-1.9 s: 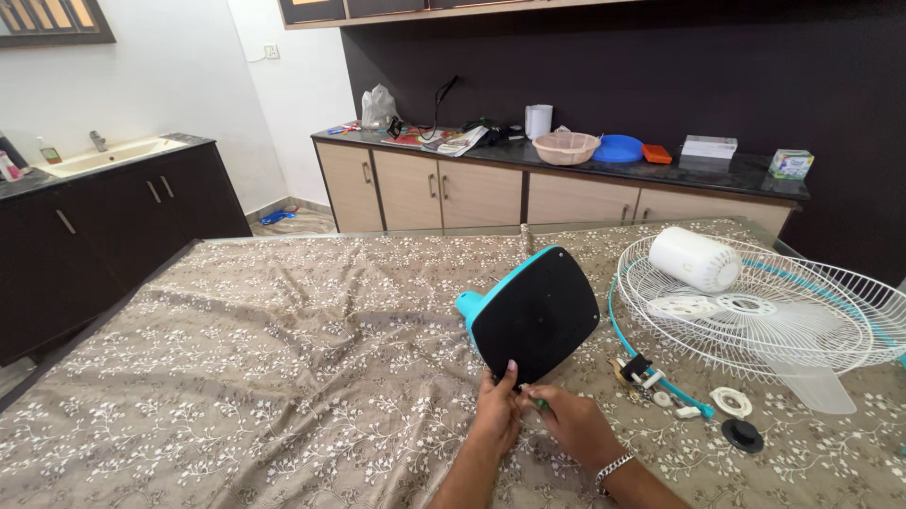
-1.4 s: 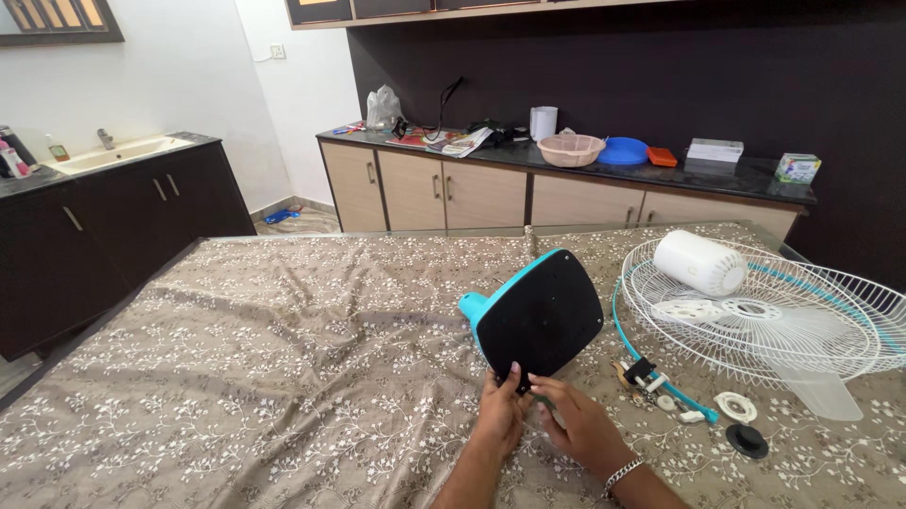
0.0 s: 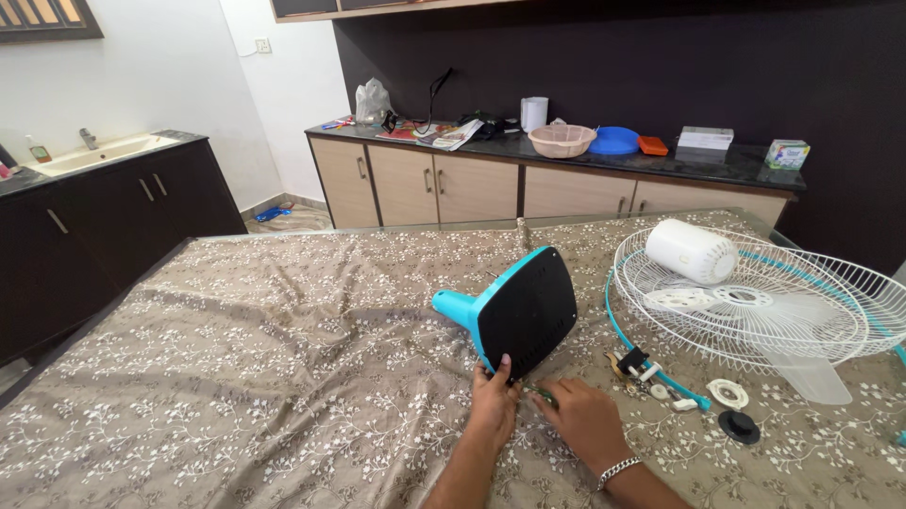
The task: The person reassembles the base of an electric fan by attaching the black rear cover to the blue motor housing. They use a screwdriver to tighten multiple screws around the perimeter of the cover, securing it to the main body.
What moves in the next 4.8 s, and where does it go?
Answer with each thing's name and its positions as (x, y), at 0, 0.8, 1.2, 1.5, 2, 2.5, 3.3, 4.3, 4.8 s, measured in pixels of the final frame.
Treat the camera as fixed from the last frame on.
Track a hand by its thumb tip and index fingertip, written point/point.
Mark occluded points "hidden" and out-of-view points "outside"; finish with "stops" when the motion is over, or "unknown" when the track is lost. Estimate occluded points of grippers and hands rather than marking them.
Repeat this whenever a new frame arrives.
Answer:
green-handled screwdriver: (545, 394) (543, 394) (549, 394) (548, 396) (541, 390) (543, 394) (547, 401) (547, 396) (612, 362)
right hand: (533, 398)/(546, 387) (543, 402)/(543, 384) (543, 399)/(558, 396) (540, 401)/(550, 392) (540, 396)/(554, 397) (540, 402)/(548, 392) (540, 402)/(553, 392) (542, 394)/(551, 402) (595, 358)/(601, 356)

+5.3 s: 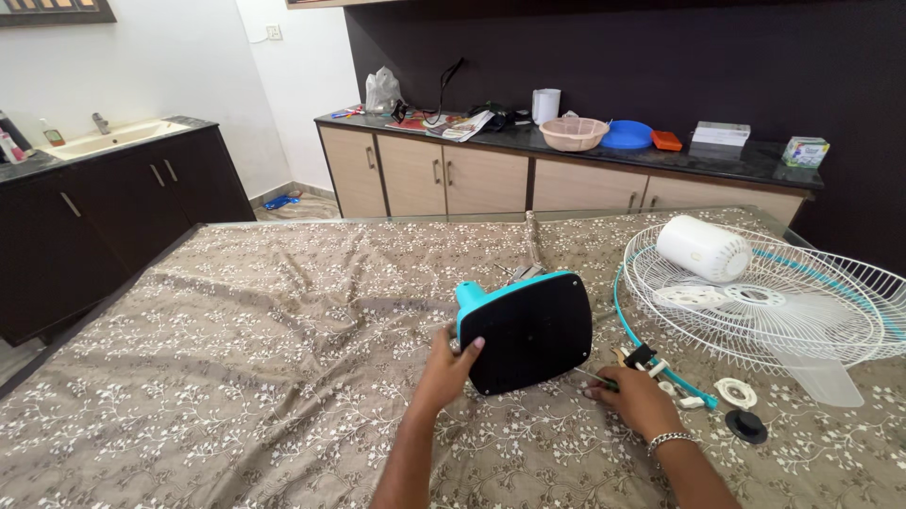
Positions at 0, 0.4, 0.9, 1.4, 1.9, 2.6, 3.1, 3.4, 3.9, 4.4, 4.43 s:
blue fan base with black cover: (525, 332) (527, 329) (515, 302) (455, 294) (488, 310) (477, 327) (485, 327) stops
green-handled screwdriver: (602, 380) (593, 376) (586, 374) (587, 363) (576, 365) (569, 370) (570, 371) (568, 369) (564, 375) stops
left hand: (478, 339)/(457, 325) (487, 320)/(475, 293) (458, 323)/(447, 309) (478, 334)/(470, 332) (526, 351)/(515, 342) (528, 362)/(531, 357) (535, 365)/(536, 358) stops
right hand: (587, 392)/(595, 389) (588, 386)/(594, 383) (587, 379)/(588, 371) (575, 363)/(582, 367) (558, 365)/(550, 366) (553, 371)/(547, 370) (555, 370)/(550, 372) (554, 369)/(553, 372) (553, 376)/(556, 362) stops

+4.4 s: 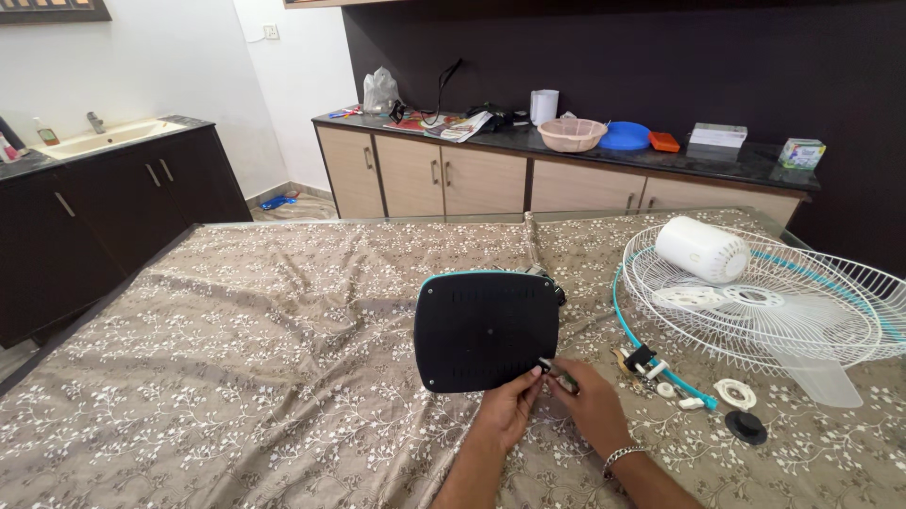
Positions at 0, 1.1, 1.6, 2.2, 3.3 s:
blue fan base with black cover: (486, 331) (486, 330) (485, 329) (486, 329) (460, 332)
left hand: (535, 370)/(532, 360) (534, 371)/(531, 361) (532, 369)/(534, 367) (531, 370)/(532, 365) (508, 357)/(514, 358)

